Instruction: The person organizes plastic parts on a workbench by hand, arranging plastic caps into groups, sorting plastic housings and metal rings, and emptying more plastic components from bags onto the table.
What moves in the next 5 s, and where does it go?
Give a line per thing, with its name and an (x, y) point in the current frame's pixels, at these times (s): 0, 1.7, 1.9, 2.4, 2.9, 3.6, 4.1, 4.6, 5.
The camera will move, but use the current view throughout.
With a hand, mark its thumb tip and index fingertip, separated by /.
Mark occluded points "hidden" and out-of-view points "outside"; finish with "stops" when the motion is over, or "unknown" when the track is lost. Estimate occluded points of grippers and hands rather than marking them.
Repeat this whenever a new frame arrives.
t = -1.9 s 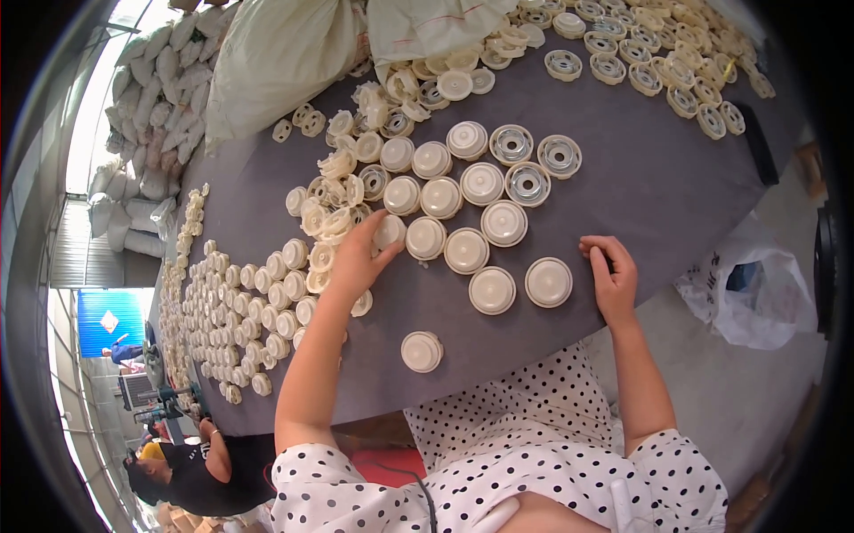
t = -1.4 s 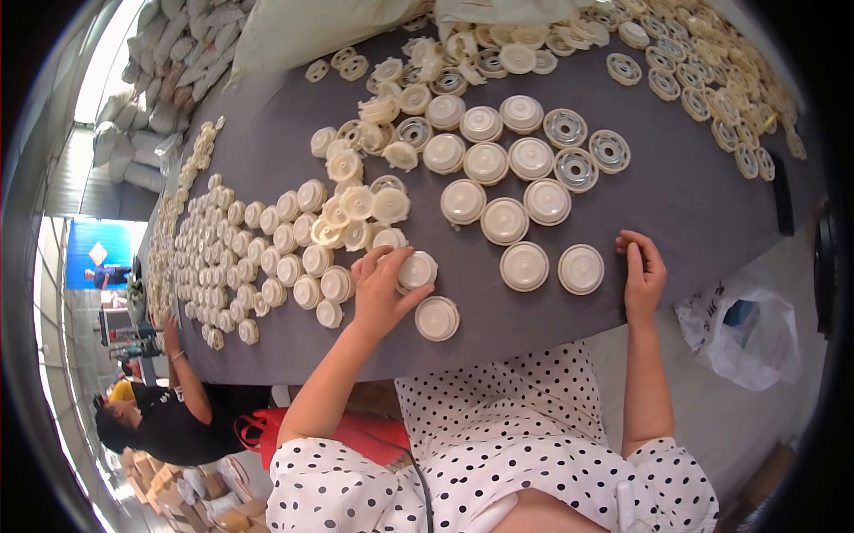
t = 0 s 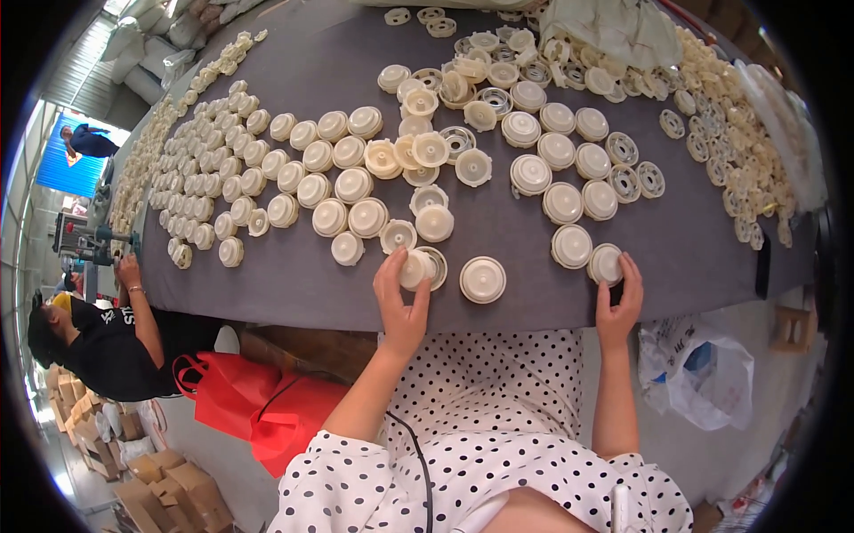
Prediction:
cream plastic cap: (474, 167) (474, 167) (474, 167) (515, 168) (652, 170) (656, 185) stops
cream plastic cap: hidden hidden hidden hidden hidden (503, 169) (610, 150) (619, 147) (627, 151)
left hand: (429, 281)/(407, 251) (514, 259)/(525, 248) (452, 213)/(457, 201) (501, 190)/(504, 174) (486, 197)/(490, 173) (501, 194)/(499, 168) (441, 186)/(443, 154) (418, 178)/(415, 167) (419, 134)/(415, 122)
right hand: (608, 281)/(622, 256) (619, 184)/(632, 157) (610, 195)/(615, 164) (582, 215)/(577, 180) (647, 174)/(662, 154) (574, 187)/(567, 160) (609, 148)/(616, 121) (611, 151)/(619, 117) (606, 211)/(612, 169)

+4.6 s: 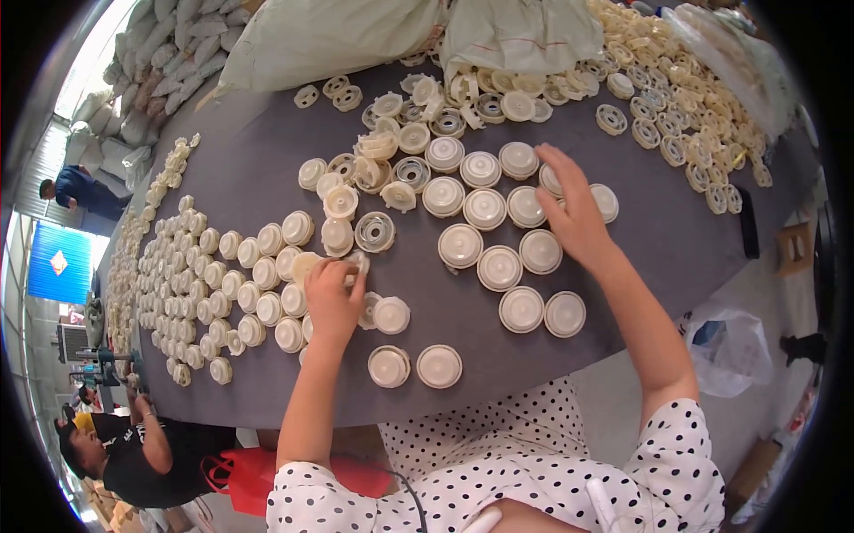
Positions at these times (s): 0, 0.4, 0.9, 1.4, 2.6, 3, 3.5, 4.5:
cream housing with metal insert: (611, 120) (611, 120) (611, 120) (611, 120) (611, 120) (611, 120) (576, 159) (575, 159)
cream housing with metal insert: hidden hidden hidden hidden (637, 83) (625, 106) (599, 155) (609, 173)
cream housing with metal insert: hidden hidden hidden hidden hidden (655, 111) (636, 144) (634, 151)
cream housing with metal insert: hidden hidden hidden hidden (637, 123) (628, 148) (615, 208) hidden
cream housing with metal insert: hidden hidden hidden hidden (638, 154) (638, 154) (636, 227) hidden
left hand: (360, 275)/(354, 266) (349, 229)/(343, 217) (365, 268)/(356, 254) (356, 288)/(351, 287) (345, 302)/(344, 291) (353, 298)/(352, 289) (352, 288)/(353, 279) (383, 276)/(365, 248)
right hand: (542, 192)/(543, 150) (546, 267)/(541, 223) (610, 294)/(610, 263) (632, 221)/(651, 191) (627, 93)/(636, 83) (622, 124)/(624, 106) (604, 186)/(602, 160) (634, 198)/(633, 173)

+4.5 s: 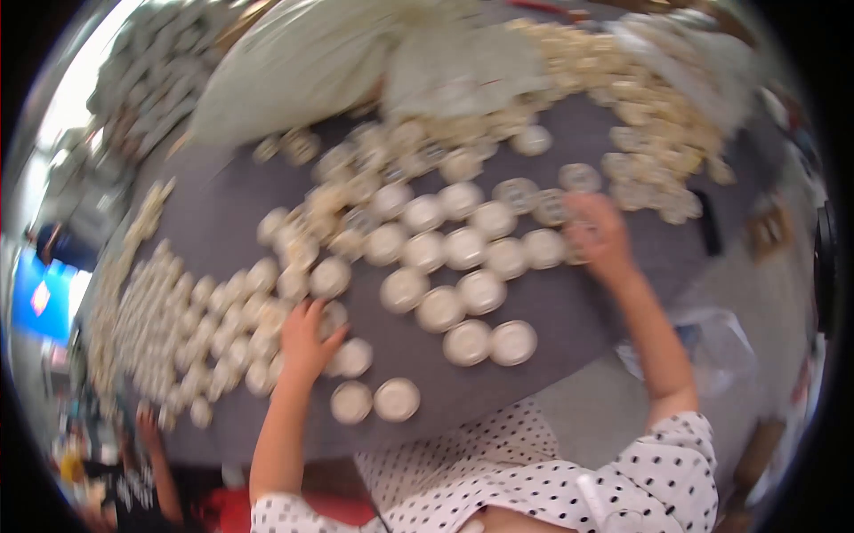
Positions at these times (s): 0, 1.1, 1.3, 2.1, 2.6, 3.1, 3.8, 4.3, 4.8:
cream notched plastic cap: (352, 356) (352, 356) (352, 356) (346, 358) (385, 354) (364, 330) (412, 302) (496, 192) (512, 199)
left hand: (335, 329)/(317, 304) (350, 365)/(339, 337) (324, 358)/(314, 336) (335, 374)/(328, 337) (414, 367)/(390, 319) (388, 350)/(358, 303) (429, 330)/(405, 278) (506, 214)/(493, 174) (521, 216)/(527, 184)
right hand: (567, 229)/(564, 204) (601, 258)/(618, 234) (604, 249)/(615, 222) (571, 280)/(579, 247) (411, 349)/(396, 307) (492, 249)/(505, 220) (551, 211)/(546, 194) (542, 218)/(533, 202) (563, 214)/(553, 199)

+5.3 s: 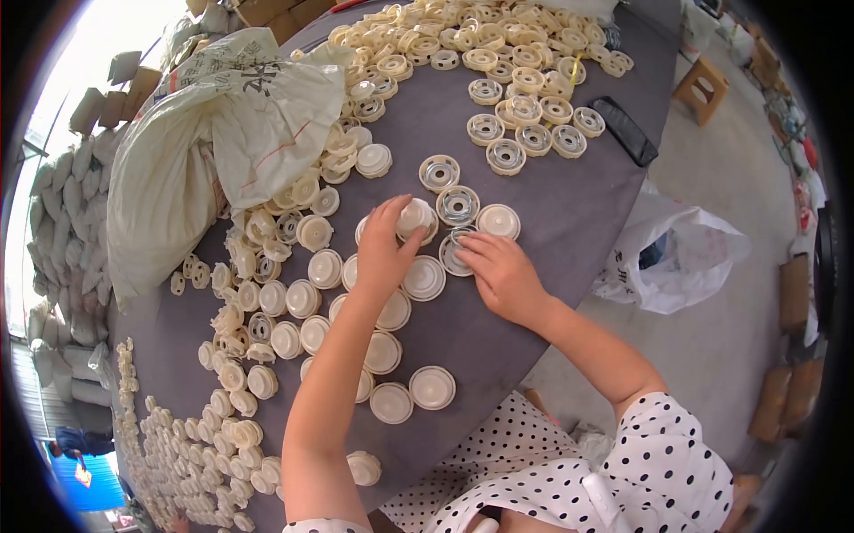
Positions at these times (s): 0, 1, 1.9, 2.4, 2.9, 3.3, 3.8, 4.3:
metal coil spring: hidden hidden (392, 318) (423, 337) (470, 319) stops
left hand: (424, 232)/(414, 200) (445, 226)/(449, 208) (385, 334)/(385, 323) (405, 362)/(395, 341) (232, 319)/(212, 306) (388, 348)/(371, 313) (365, 336)/(372, 325) (376, 330)/(387, 316)
right hand: (482, 269)/(463, 250) (490, 265)/(479, 254) (455, 251)/(455, 246) (420, 313)/(398, 303) (492, 301)/(487, 268) (401, 327)/(388, 286) (452, 254)/(461, 205) (411, 356)/(384, 307)

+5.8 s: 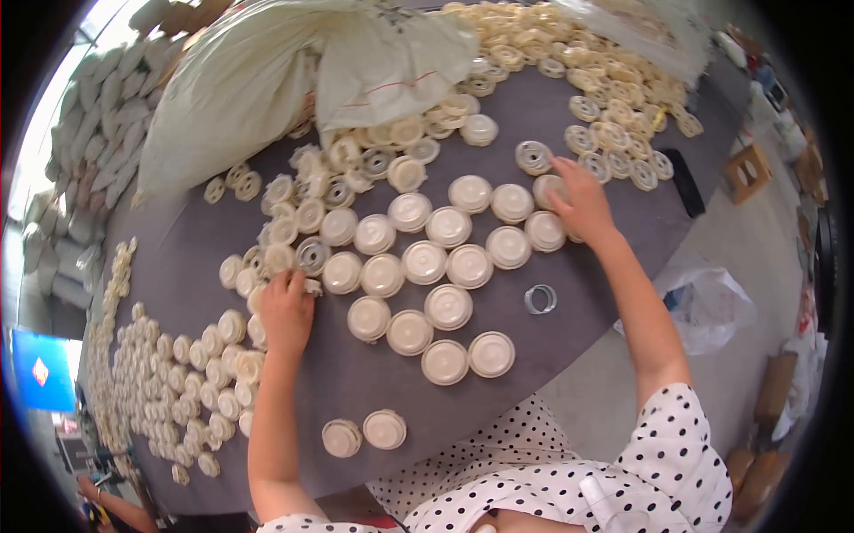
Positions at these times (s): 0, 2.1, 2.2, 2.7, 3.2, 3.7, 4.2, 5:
cream notched plastic cap: hidden (315, 272) (310, 265) (339, 368) (354, 379) (354, 379) (354, 379) (288, 295)
left hand: (310, 298)/(301, 272) (322, 288)/(314, 255) (312, 279)/(302, 259) (338, 390)/(332, 377) (295, 308)/(292, 291) (295, 267)/(296, 262) (311, 274)/(312, 253) (306, 299)/(285, 274)
right hand: (550, 196)/(552, 165) (571, 316)/(570, 302) stops

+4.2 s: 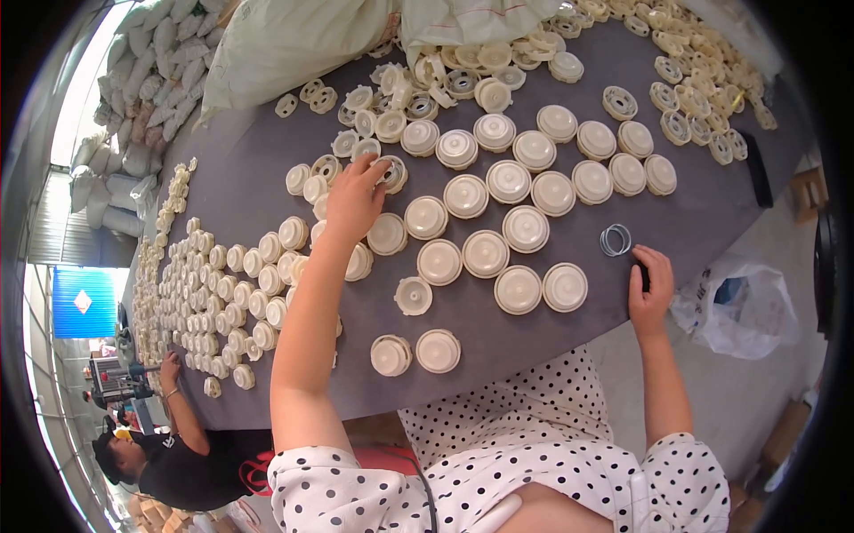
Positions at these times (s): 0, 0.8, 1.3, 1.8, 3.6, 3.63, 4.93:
round cream capped housing: (438, 350) (438, 350) (438, 350) (438, 350) (257, 335) (256, 332) hidden
cream notched plastic cap: (414, 296) (358, 202) (378, 166) (398, 176) hidden hidden hidden
left hand: (384, 186)/(388, 165) (377, 208)/(357, 183) (390, 170)/(366, 157) (417, 196)/(409, 169) (277, 330)/(246, 310) (276, 327)/(245, 307) (292, 247)/(277, 235)
right hand: (638, 267)/(637, 253) (638, 267)/(639, 255) (637, 272)/(636, 263) (640, 272)/(640, 257) (295, 309)/(277, 265) (297, 309)/(279, 264) (531, 283)/(534, 251)

